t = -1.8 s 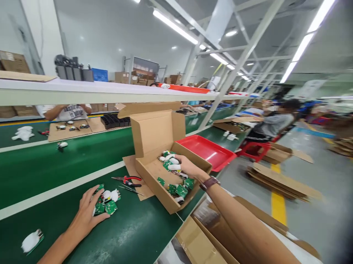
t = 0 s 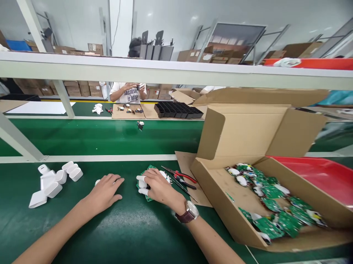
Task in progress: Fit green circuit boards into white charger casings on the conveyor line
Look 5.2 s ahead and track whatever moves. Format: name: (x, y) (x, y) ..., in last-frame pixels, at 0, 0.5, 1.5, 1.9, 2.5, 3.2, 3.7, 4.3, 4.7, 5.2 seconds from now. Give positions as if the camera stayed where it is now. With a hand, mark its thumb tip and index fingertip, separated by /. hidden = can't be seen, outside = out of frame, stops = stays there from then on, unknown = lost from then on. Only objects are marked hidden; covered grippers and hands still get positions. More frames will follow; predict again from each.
green circuit board with white pad: hidden hidden hidden (154, 213) (154, 213) (154, 213) (154, 213) (154, 213) (159, 208) (169, 187)
bunch of green circuit boards: (149, 183) (146, 186) (157, 180) (154, 177) hidden hidden hidden hidden hidden hidden
left hand: (121, 195)/(126, 182) (144, 193)/(140, 187) (140, 175)/(142, 175) (153, 185)/(155, 175) (161, 195)/(165, 193) (145, 164)/(148, 163) (137, 165)/(134, 160) (140, 201)/(146, 192) (146, 196)/(149, 187) (137, 204)/(142, 195)
right hand: (141, 189)/(140, 185) (136, 172)/(131, 169) (163, 193)/(162, 190) (168, 190)/(162, 181) (172, 199)/(173, 193) (165, 172)/(161, 170) (156, 165)/(156, 164) (159, 196)/(157, 192) (157, 213)/(155, 210) (173, 212)/(171, 197)

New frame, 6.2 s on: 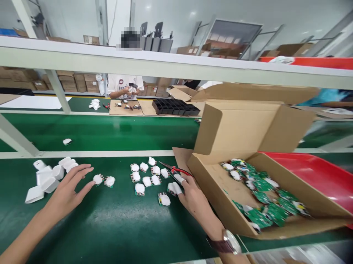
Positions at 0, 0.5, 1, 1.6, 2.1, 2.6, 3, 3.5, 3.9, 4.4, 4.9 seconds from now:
white charger casing: (72, 167) (72, 167) (81, 171) (101, 186) (101, 185) (97, 183) (101, 187) (98, 188) (102, 189) stops
green circuit board with white pad: (98, 179) (118, 178) (119, 182) (118, 182) (117, 178) (114, 177) (107, 187) (106, 187) (107, 188) (106, 190) hidden
green circuit board with white pad: (174, 188) (164, 201) stops
left hand: (92, 182)/(94, 169) (94, 177)/(98, 163) (83, 172)/(81, 176) (106, 196)/(106, 176) (103, 197)/(107, 176) (101, 193)/(108, 185) (103, 195)/(105, 173) (103, 196)/(107, 175) (107, 198)/(110, 178) (106, 198)/(110, 179) (104, 199)/(106, 184)
right hand: (179, 187)/(174, 183) (121, 184)/(119, 181) (117, 188)/(114, 176) (122, 189)/(121, 190) (123, 184)/(119, 177) (119, 183)/(116, 170) (115, 192)/(108, 179) (117, 194)/(107, 181) (121, 193)/(107, 186) (109, 198)/(105, 192) (113, 194)/(106, 188)

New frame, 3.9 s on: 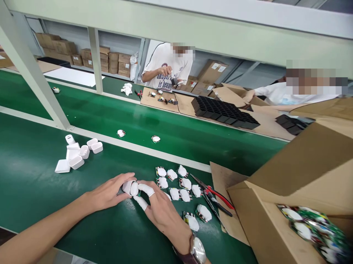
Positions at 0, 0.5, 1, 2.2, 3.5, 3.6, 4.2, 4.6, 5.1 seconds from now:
white charger casing: (128, 187) (129, 188) (129, 191) (131, 187) (151, 141) (143, 129) (155, 138) stops
white charger casing: (97, 147) (97, 147) (97, 147) (97, 147) hidden hidden (98, 147) (113, 180) (116, 181)
green circuit board with white pad: (156, 139) (156, 139) (156, 139) (193, 148) (133, 168) (133, 168) (131, 189) (126, 189) (127, 189)
left hand: (128, 195)/(135, 175) (127, 194)/(134, 176) (125, 194)/(130, 180) (128, 191)/(130, 195) (132, 142)/(131, 144) (131, 131)/(130, 133) (104, 147)/(98, 148) (123, 184)/(115, 184) (116, 189)/(121, 169)
right hand: (147, 198)/(134, 186) (132, 198)/(129, 190) (136, 194)/(131, 186) (183, 149)/(188, 143) (145, 170)/(142, 160) (140, 165)/(140, 162) (138, 192)/(132, 189) (135, 198)/(126, 190) (135, 195)/(129, 185)

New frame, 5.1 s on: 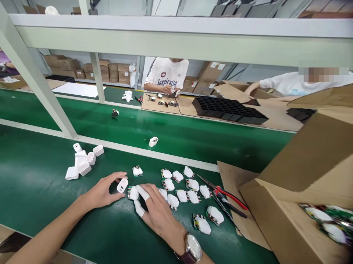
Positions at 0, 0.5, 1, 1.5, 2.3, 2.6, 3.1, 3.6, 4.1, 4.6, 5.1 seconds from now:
white charger casing: (122, 186) (126, 188) (128, 192) (129, 193) (131, 196) (130, 195) (130, 194) (132, 190) (126, 138) (175, 146) (175, 146)
white charger casing: (98, 150) (98, 150) (98, 150) (98, 150) (98, 150) (98, 150) (98, 150) (98, 150) (98, 150) (101, 148) (127, 180)
green circuit board with white pad: (137, 171) (137, 171) (137, 171) (137, 171) (137, 171) (137, 171) (137, 171) (137, 171) (134, 169) (138, 178) (145, 180)
left hand: (123, 193)/(126, 174) (129, 196)/(133, 192) (125, 198)/(132, 177) (126, 199)/(134, 178) (129, 202)/(135, 179) (127, 202)/(133, 179) (125, 200)/(132, 179) (128, 199)/(131, 199) (126, 140)/(126, 142) (103, 149)/(102, 142) (130, 197)/(132, 166)
right hand: (141, 199)/(135, 188) (145, 198)/(141, 186) (144, 202)/(136, 195) (142, 201)/(134, 196) (140, 202)/(133, 195) (132, 204)/(127, 191) (131, 202)/(126, 193) (148, 188)/(145, 178) (134, 177)/(137, 175) (148, 189)/(141, 187) (151, 185)/(148, 176)

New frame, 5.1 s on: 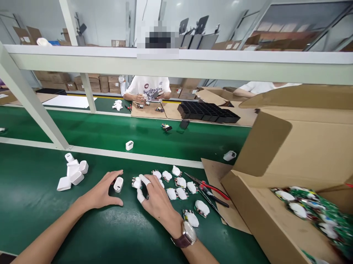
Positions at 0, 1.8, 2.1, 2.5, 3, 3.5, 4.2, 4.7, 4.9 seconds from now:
white charger casing: (118, 184) (125, 188) (132, 192) (141, 199) (128, 188) (115, 182) (104, 183) (109, 183) (111, 185)
green circuit board with white pad: (136, 183) (131, 192) hidden hidden hidden (129, 187) (122, 190) (124, 191) hidden
left hand: (123, 202)/(123, 171) (124, 200)/(128, 178) unknown
right hand: (142, 187)/(138, 178) (136, 199)/(131, 198) (125, 206)/(127, 197) (124, 205)/(129, 194) (130, 202)/(127, 189) (138, 196)/(135, 184) (135, 200)/(126, 191) (134, 200)/(125, 193) (130, 201)/(123, 196)

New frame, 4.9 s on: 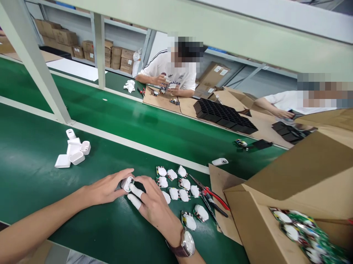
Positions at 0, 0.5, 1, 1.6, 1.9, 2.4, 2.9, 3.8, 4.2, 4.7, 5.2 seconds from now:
white charger casing: (127, 184) (133, 191) (129, 186) (159, 203) (163, 178) (172, 141) stops
white charger casing: (85, 147) (85, 147) (85, 147) (85, 147) (85, 147) (85, 147) (119, 168) (127, 179) (129, 183) (132, 184) (130, 130)
green circuit board with white pad: hidden hidden hidden hidden (157, 189) (136, 188) (135, 184) (137, 183) (135, 183) hidden hidden
left hand: (126, 189)/(134, 170) (125, 191)/(133, 166) (122, 192)/(133, 166) (129, 186)/(130, 187) (132, 166)/(130, 169) (112, 143)/(114, 129) (124, 167)/(124, 166) (127, 185)/(133, 165) (127, 189)/(135, 171) (129, 188)/(132, 193) (129, 135)/(128, 138)
right hand: (134, 194)/(128, 187) (133, 192)/(123, 186) (131, 189)/(128, 182) (158, 180)/(155, 172) (160, 190)/(158, 191) (147, 194)/(140, 192) (141, 193)/(137, 190) (143, 189)/(139, 179) (140, 192)/(133, 185) (143, 185)/(141, 172) (156, 153)/(155, 146)

